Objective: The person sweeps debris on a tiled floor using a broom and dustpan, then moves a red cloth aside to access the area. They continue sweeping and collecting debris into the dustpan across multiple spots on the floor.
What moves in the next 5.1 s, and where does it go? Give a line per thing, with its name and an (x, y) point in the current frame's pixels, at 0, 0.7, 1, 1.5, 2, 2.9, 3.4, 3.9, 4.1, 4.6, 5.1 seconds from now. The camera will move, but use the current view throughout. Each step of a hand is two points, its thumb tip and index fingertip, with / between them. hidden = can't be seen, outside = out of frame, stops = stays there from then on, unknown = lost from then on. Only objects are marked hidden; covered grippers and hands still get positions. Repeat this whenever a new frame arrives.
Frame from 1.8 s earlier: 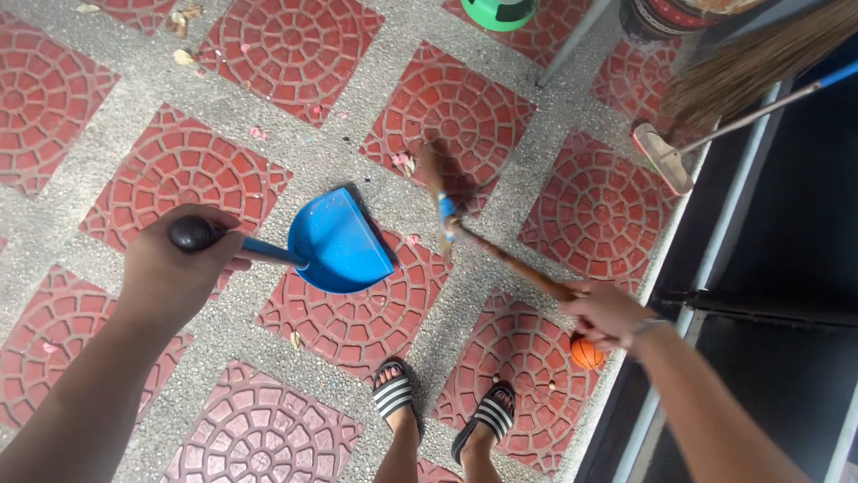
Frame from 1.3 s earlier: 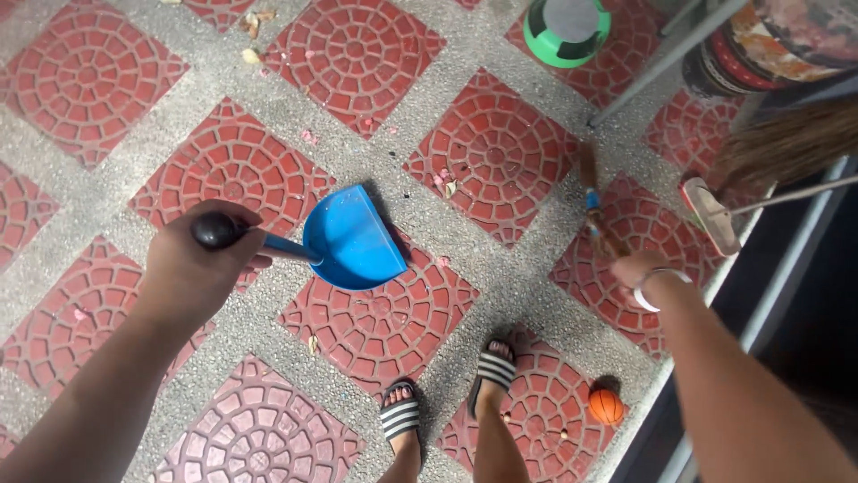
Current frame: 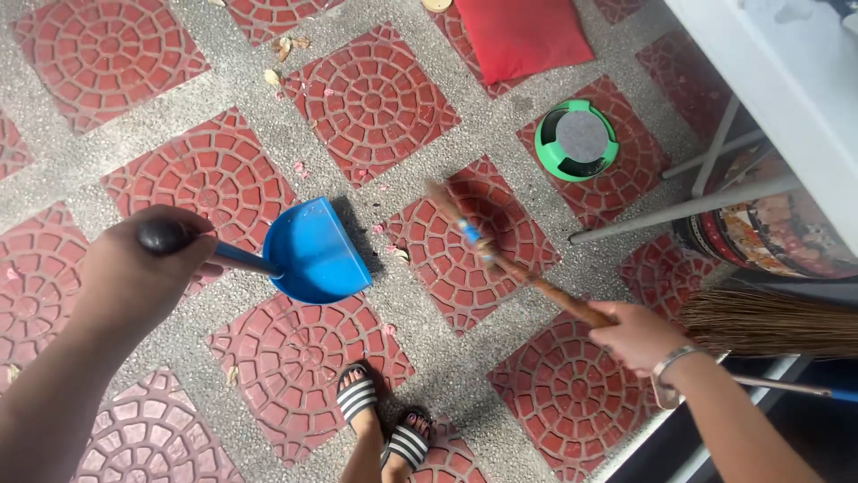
blue long-handled dustpan: (311, 252) (292, 229) (290, 223) (289, 225) (279, 226) (240, 277) (208, 278) (186, 293) (178, 305) (171, 314) (155, 331)
wooden-handled broom with blue band: (499, 260) (534, 257) (589, 271) (572, 262) (463, 241) (429, 155) (423, 193) (398, 274) (388, 270) (352, 312) (391, 323)
left hand: (209, 240)/(208, 234) (191, 220)/(193, 210) (191, 213)/(194, 203) (191, 215)/(192, 206) (182, 231)/(178, 223) (140, 315)/(137, 305) (116, 323)/(113, 312) (92, 329)/(94, 315) (88, 329)/(88, 317) (89, 345)/(89, 332) (78, 359)/(79, 345)
right hand: (596, 336)/(593, 305) (622, 332)/(625, 313) (638, 309)/(640, 316) (635, 321)/(637, 316) (568, 307)/(566, 281) (495, 202)/(485, 182) (526, 248)/(516, 224) (452, 342)/(454, 323) (484, 342)/(490, 313) (417, 377)/(421, 355) (424, 387)/(428, 370)

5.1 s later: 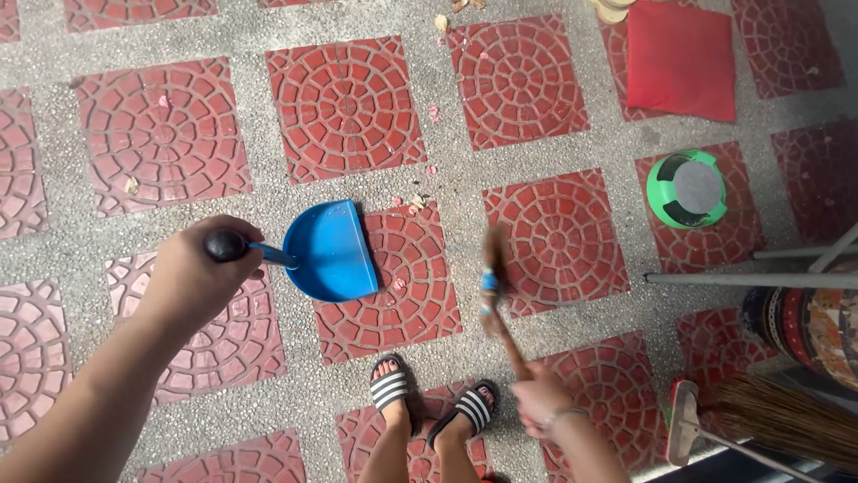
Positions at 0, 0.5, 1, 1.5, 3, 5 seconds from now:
blue long-handled dustpan: (324, 252) (272, 232) (135, 248) (124, 375) outside (99, 437)
wooden-handled broom with blue band: (493, 315) (444, 226) (314, 295) (374, 244) (296, 386) (267, 383)
left hand: (258, 254)/(262, 242) (168, 237)/(165, 225) (3, 330)/outside outside outside outside
right hand: (516, 386)/(515, 371) (538, 327)/(536, 312) (455, 273)/(460, 270) (454, 177)/(452, 186) (369, 291)/(360, 288) (316, 302)/(325, 295)

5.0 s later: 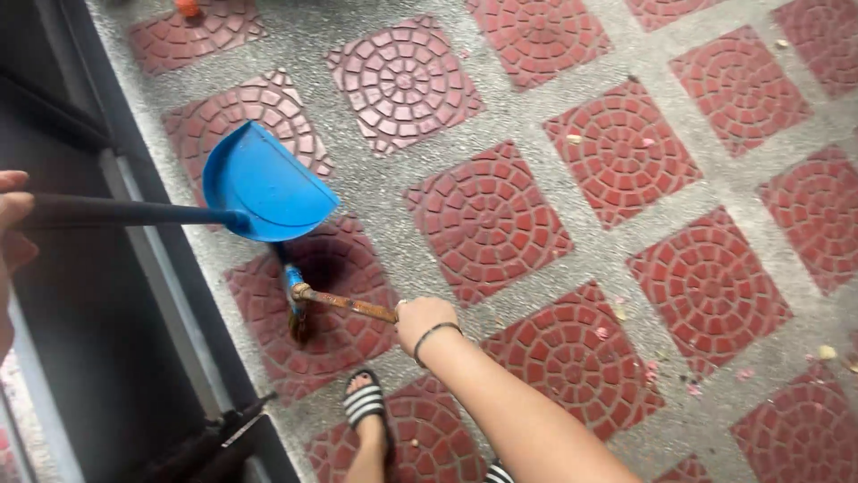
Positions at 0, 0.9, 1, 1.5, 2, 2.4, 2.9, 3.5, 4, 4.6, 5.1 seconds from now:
blue long-handled dustpan: (260, 190) (111, 148) (107, 166) (150, 216) (182, 215) (169, 176) (62, 203) (130, 179) (175, 145) (239, 13) outside
wooden-handled broom with blue band: (314, 295) (227, 264) (246, 261) (430, 195) (330, 240) (368, 182) (327, 180) (277, 155) (383, 122) (435, 80) (385, 68)
left hand: (30, 201)/(32, 181) outside outside outside outside outside outside outside outside outside outside
right hand: (404, 317)/(407, 319) (323, 284)/(331, 283) (330, 272)/(338, 275) (504, 201)/(514, 205) (415, 231)/(418, 237) (447, 174)/(445, 185) (384, 187)/(398, 196) (348, 169)/(357, 176) (444, 125)/(449, 135) (473, 97)/(495, 107) (454, 100)/(459, 107)

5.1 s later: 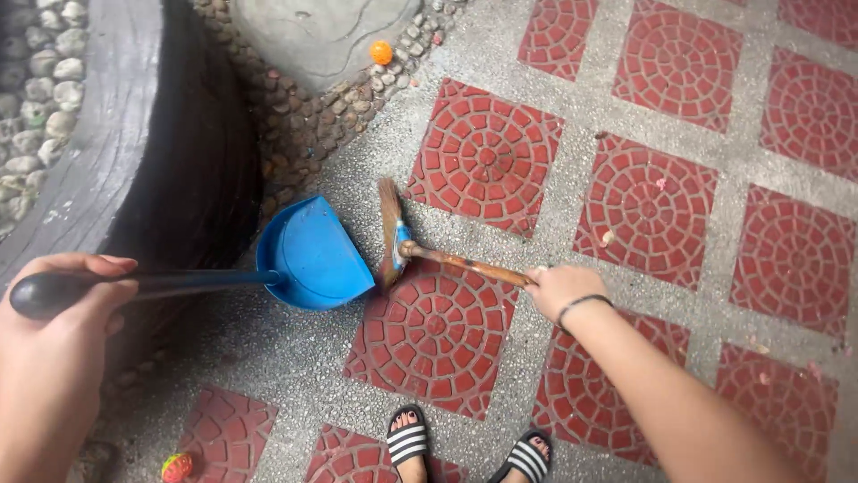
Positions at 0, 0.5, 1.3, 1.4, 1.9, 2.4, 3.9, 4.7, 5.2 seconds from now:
blue long-handled dustpan: (306, 258) (314, 225) (414, 264) (424, 269) (362, 290) (405, 282) (273, 264) (265, 219) (276, 214)
wooden-handled broom with blue band: (422, 252) (521, 197) (520, 277) (473, 311) (593, 330) (475, 317) (491, 296) (416, 235) (477, 241)
left hand: (131, 283)/(111, 275) (173, 215)/(159, 199) (318, 202)/(317, 186) (330, 209)/(331, 192) (245, 229)/(239, 214) (301, 225)/(297, 210) (93, 224)/(80, 209) (106, 180)/(102, 159) (126, 166)/(110, 143)
right hand: (527, 283)/(525, 276) (613, 246)/(609, 242) (622, 348)/(617, 338) (595, 376)/(585, 358) (671, 394)/(665, 396) (577, 375)/(570, 364) (580, 335)/(578, 330) (485, 268)/(491, 275) (531, 264)/(534, 280)

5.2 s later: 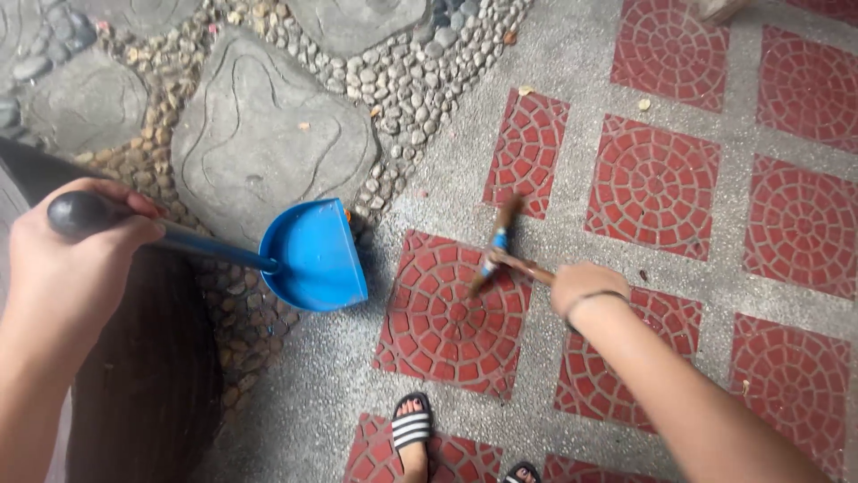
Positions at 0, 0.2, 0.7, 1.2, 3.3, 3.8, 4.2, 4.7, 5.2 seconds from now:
blue long-handled dustpan: (307, 258) (316, 256) (351, 258) (339, 260) hidden (182, 222) (244, 211) (313, 194) (380, 244)
wooden-handled broom with blue band: (507, 260) (479, 253) (544, 262) (427, 228) (300, 231) (315, 212) (472, 221) (434, 192) (504, 245)
left hand: (158, 227)/(142, 207) (161, 215)/(149, 198) (205, 210)/(203, 191) (185, 190)/(173, 171) unknown
right hand: (566, 281)/(570, 297) (555, 286)/(563, 296) (611, 305)/(621, 308) (519, 268)/(519, 266) (380, 238)/(385, 243) (407, 235)/(413, 239) (542, 251)/(540, 257) (508, 230)/(512, 231) (583, 312)/(581, 302)

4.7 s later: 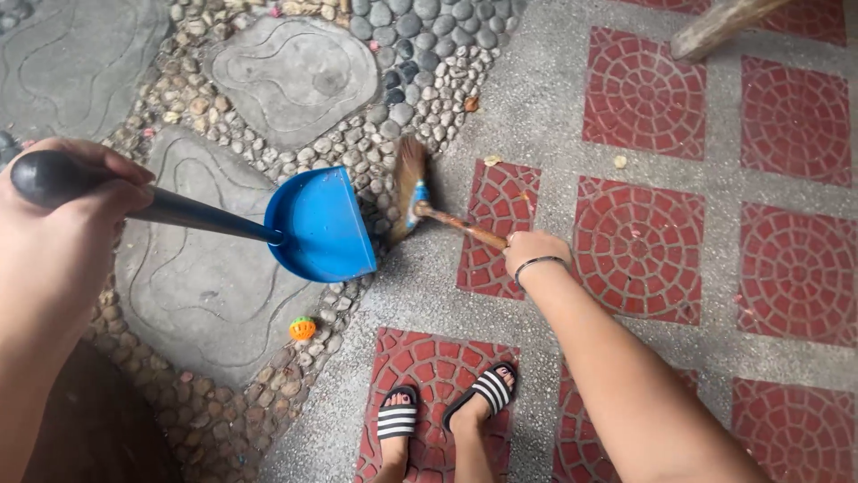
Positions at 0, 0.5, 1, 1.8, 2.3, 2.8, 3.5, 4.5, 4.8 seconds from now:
blue long-handled dustpan: (312, 227) (380, 271) (467, 303) (504, 298) (517, 291) (507, 292) (386, 217) (420, 252) (449, 259)
wooden-handled broom with blue band: (433, 213) (505, 262) (668, 385) (638, 432) (629, 343) (568, 301) (470, 279) (512, 250) (531, 241)
left hand: (143, 187)/(130, 172) (233, 219)/(231, 204) (339, 234)/(340, 224) (414, 218)/(423, 209) (449, 201)/(459, 189) (410, 220)/(419, 214) (243, 160)/(245, 152) (293, 219)/(299, 205) (318, 220)/(323, 204)
right hand: (509, 246)/(513, 247) (589, 325)/(586, 315) (716, 456)/(717, 464) outside (724, 479)/(718, 461) (623, 380)/(628, 388) (557, 325)/(549, 332) (585, 294)/(579, 304) (584, 297)/(585, 306)

